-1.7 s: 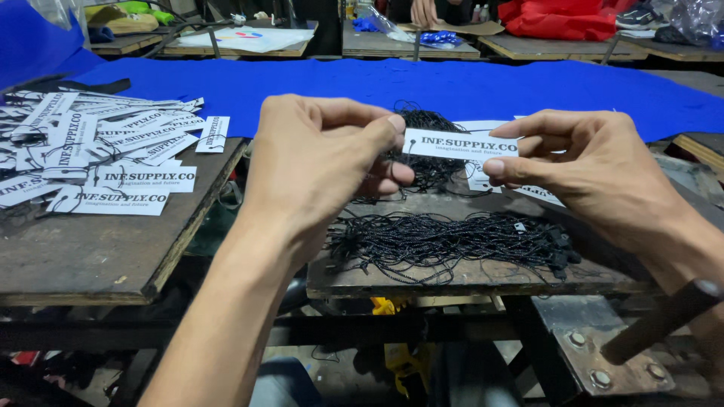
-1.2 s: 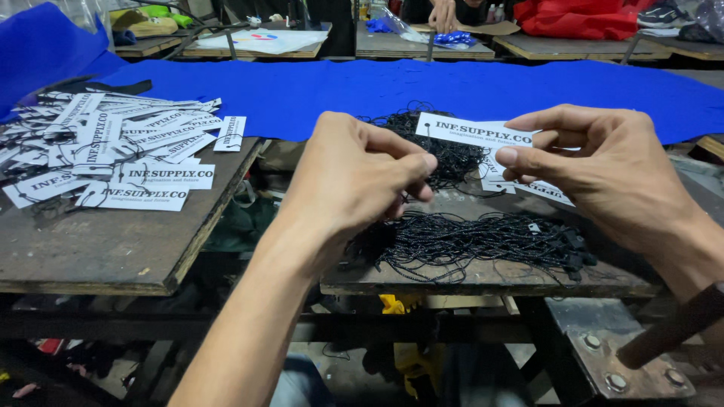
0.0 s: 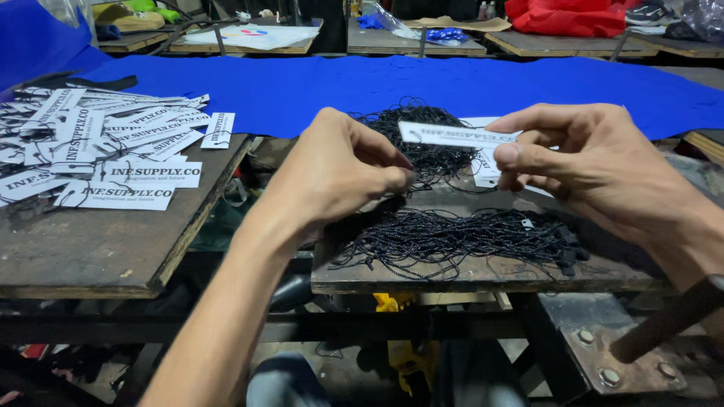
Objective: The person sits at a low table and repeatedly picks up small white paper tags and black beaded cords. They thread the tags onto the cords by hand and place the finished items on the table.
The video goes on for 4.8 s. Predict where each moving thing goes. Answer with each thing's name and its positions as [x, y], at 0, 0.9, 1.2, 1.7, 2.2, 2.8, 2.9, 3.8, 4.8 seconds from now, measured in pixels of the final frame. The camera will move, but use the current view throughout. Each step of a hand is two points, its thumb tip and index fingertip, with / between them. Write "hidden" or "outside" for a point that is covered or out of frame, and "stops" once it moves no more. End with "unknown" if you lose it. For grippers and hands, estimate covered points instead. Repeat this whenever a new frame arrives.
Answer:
white printed paper tag: [458, 136] [460, 168] [459, 178] [461, 151] [449, 130] [451, 114] [451, 118] [448, 177] [478, 94]
black beaded cord: [415, 158] [413, 185] [412, 195] [417, 147] [408, 133] [410, 120] [413, 117] [400, 198] [433, 111]
left hand: [408, 179]/[411, 181] [399, 155]/[407, 161] [395, 154]/[401, 166] [415, 156]/[412, 163] [415, 155]/[412, 161] [429, 155]/[425, 141] [426, 143]/[419, 131] [421, 133]/[416, 108] [440, 162]/[436, 147]
right hand: [500, 157]/[486, 144] [503, 188]/[486, 162] [497, 195]/[483, 163] [489, 178]/[494, 143] [468, 161]/[481, 129] [487, 140]/[481, 117] [491, 146]/[480, 122] [487, 192]/[466, 160] [529, 114]/[514, 88]

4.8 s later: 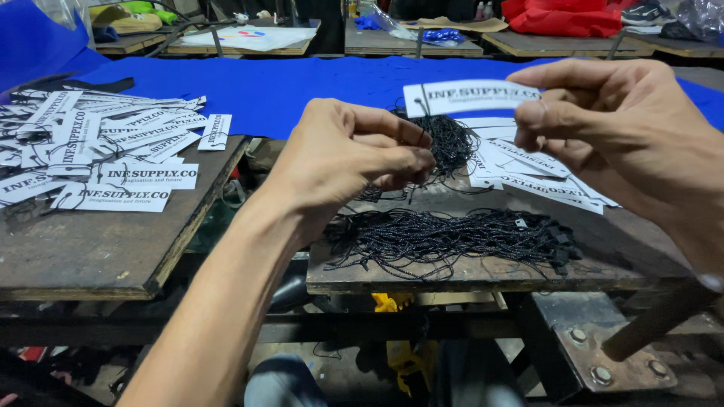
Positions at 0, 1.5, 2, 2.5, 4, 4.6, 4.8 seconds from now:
white printed paper tag: [472, 96] [430, 164] [437, 133] [439, 130] [309, 144] [123, 156] [133, 155]
black beaded cord: [427, 113] [390, 167] [392, 133] [398, 131] [287, 155] [115, 162] hidden
left hand: [434, 163]/[430, 149] [347, 154]/[372, 158] [409, 151]/[403, 165] [389, 82]/[403, 130] [314, 159]/[301, 138] [151, 163]/[122, 146] [128, 173]/[132, 153]
right hand: [522, 115]/[507, 90] [457, 189]/[458, 150] [460, 165]/[472, 127] [477, 152]/[467, 125] [494, 154]/[499, 127] [489, 164]/[492, 141] [494, 164]/[498, 138]

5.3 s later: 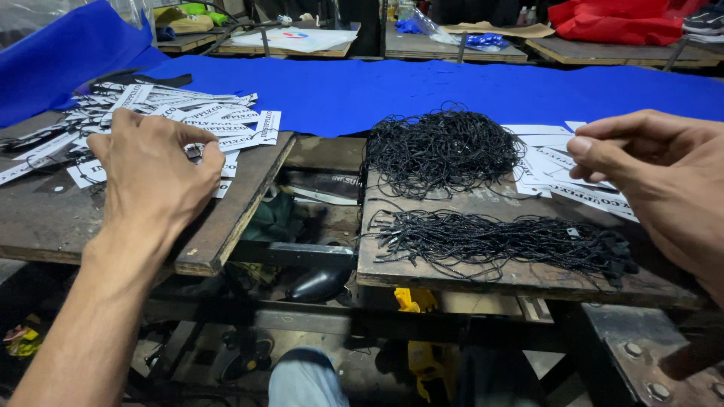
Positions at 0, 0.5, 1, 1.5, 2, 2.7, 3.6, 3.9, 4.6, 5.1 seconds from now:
white printed paper tag: hidden hidden [581, 168] [587, 166] [591, 160] [609, 146] [569, 158] stops
left hand: [217, 146]/[209, 138] [330, 144]/[342, 144] [465, 156]/[469, 165] [460, 161]/[457, 179] [455, 159]/[449, 183] [454, 160]/[445, 192] [447, 162]/[433, 199] [444, 163]/[419, 197] [452, 157]/[449, 177] [457, 159]/[458, 158]
right hand: [568, 142]/[575, 139] [573, 166]/[575, 138] [578, 176]/[594, 175] [554, 174]/[564, 145] [575, 162]/[594, 135] [633, 143]/[635, 145] [662, 155]/[623, 152] [628, 165]/[605, 166] [593, 175]/[604, 165] [604, 167]/[611, 167]

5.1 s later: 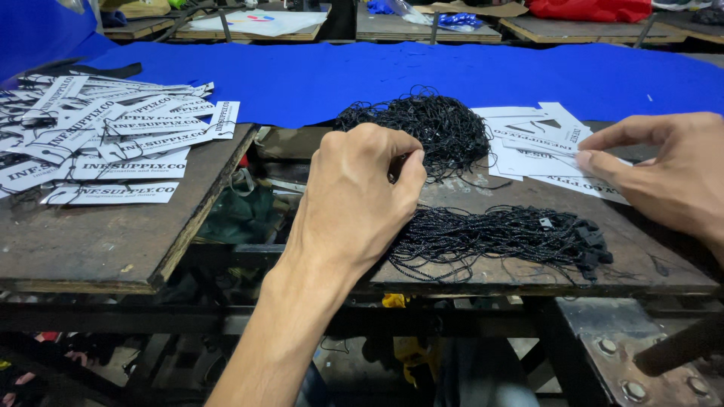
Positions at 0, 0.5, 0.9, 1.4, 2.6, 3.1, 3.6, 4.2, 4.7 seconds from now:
black beaded cord: hidden hidden hidden [466, 151] [443, 137] [447, 134] [469, 144] [474, 131] [468, 136]
left hand: [418, 152]/[422, 150] [418, 139]/[419, 157] [414, 122]/[371, 188] [393, 114]/[387, 185] [442, 151]/[452, 129] [418, 144]/[428, 132] [457, 148]/[462, 162] [474, 156]/[468, 120] [420, 143]/[430, 168]
right hand: [578, 151]/[585, 151] [576, 143]/[580, 144] [568, 158]/[575, 152] [481, 153]/[474, 150] [450, 143]/[448, 148] [468, 134]/[463, 139] [475, 137]/[480, 143] [468, 129]/[479, 121] [520, 125]/[501, 128]

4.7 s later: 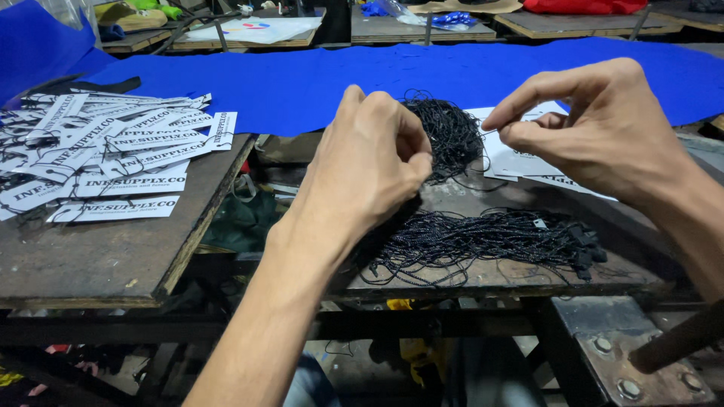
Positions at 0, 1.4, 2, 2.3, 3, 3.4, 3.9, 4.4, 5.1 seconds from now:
black beaded cord: [458, 142] [463, 148] [467, 156] [479, 151] [506, 157] [501, 151] [473, 202] [472, 218] hidden
left hand: [411, 151]/[422, 175] [403, 152]/[402, 157] [414, 170]/[410, 172] [411, 162]/[416, 165] [432, 161]/[439, 171] [418, 168]/[420, 165] [390, 209]/[353, 242] [386, 198]/[385, 204] [426, 178]/[432, 195]
right hand: [508, 130]/[490, 133] [524, 149]/[510, 151] [524, 161]/[515, 159] [533, 154]/[529, 152] [577, 160]/[573, 152] [588, 144]/[591, 147] [573, 194]/[574, 195] [581, 196]/[571, 193] [471, 180]/[461, 164]

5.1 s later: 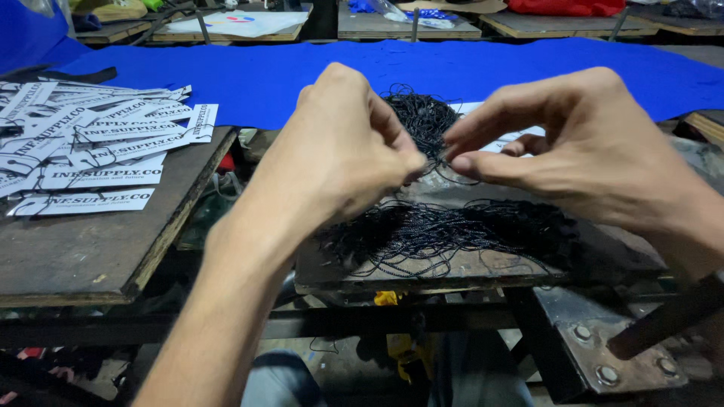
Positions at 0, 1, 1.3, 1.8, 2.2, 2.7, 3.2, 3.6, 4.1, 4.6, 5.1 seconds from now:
black beaded cord: [437, 163] [458, 133] [452, 146] [482, 124] [472, 123] [457, 168] [450, 211] [450, 213] hidden hidden hidden
black beaded cord: hidden hidden hidden hidden hidden hidden hidden hidden [410, 181] [447, 154] [454, 145]
left hand: [408, 166]/[414, 183] [432, 155]/[424, 163] [370, 171]/[378, 159] [457, 170]/[454, 174] [395, 153]/[379, 169] [345, 173]/[337, 200] [342, 217]/[329, 238] [344, 201]/[332, 228] [390, 167]/[384, 188] [424, 152]/[446, 143] [431, 173]/[442, 118]
right hand: [454, 168]/[444, 152] [482, 117]/[488, 107] [508, 105]/[516, 99] [514, 92]/[518, 89] [562, 89]/[565, 84] [582, 160]/[574, 145] [584, 212]/[579, 200] [551, 178]/[554, 173] [423, 184]/[436, 187] [462, 152]/[469, 169] [465, 144]/[466, 135]

